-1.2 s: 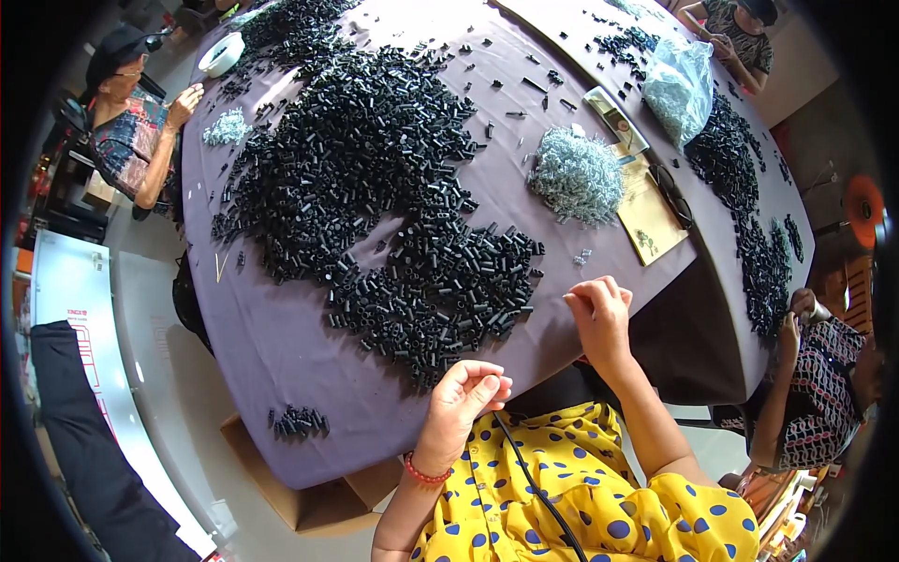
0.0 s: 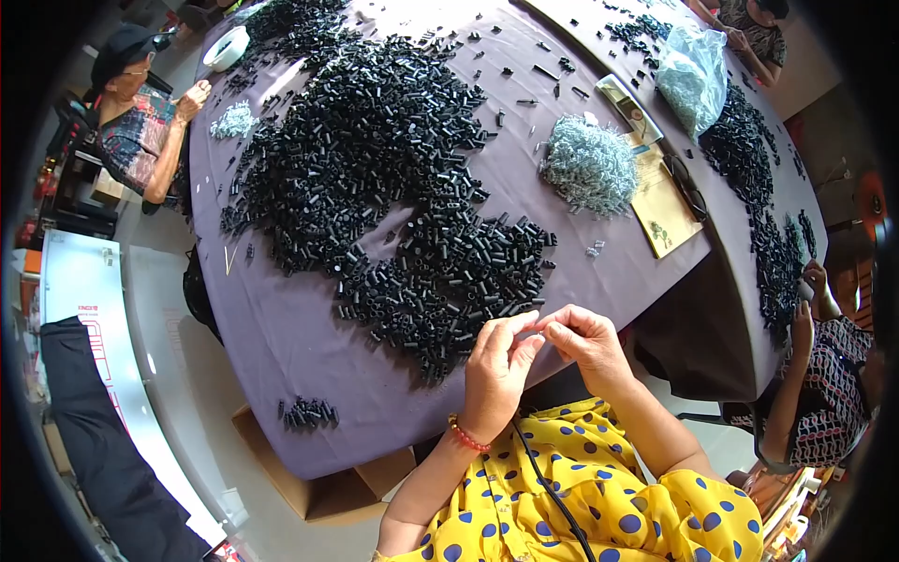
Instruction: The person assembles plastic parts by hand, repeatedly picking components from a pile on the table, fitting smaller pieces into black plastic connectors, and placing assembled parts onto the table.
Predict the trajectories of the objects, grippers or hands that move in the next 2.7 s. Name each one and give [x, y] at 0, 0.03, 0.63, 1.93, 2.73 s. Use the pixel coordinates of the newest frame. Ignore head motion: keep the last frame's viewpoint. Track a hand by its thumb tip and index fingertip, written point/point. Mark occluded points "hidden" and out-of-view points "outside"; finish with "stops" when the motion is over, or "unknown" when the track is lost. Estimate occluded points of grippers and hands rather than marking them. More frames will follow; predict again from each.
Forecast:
left hand: [537, 338]/[532, 318] [538, 337]/[532, 317] [517, 342]/[508, 319] [518, 341]/[512, 318] [516, 331]/[512, 312]
right hand: [550, 325]/[542, 327] [548, 326]/[539, 330] [529, 341]/[528, 340] [530, 347]/[536, 341] [542, 342]/[549, 341]

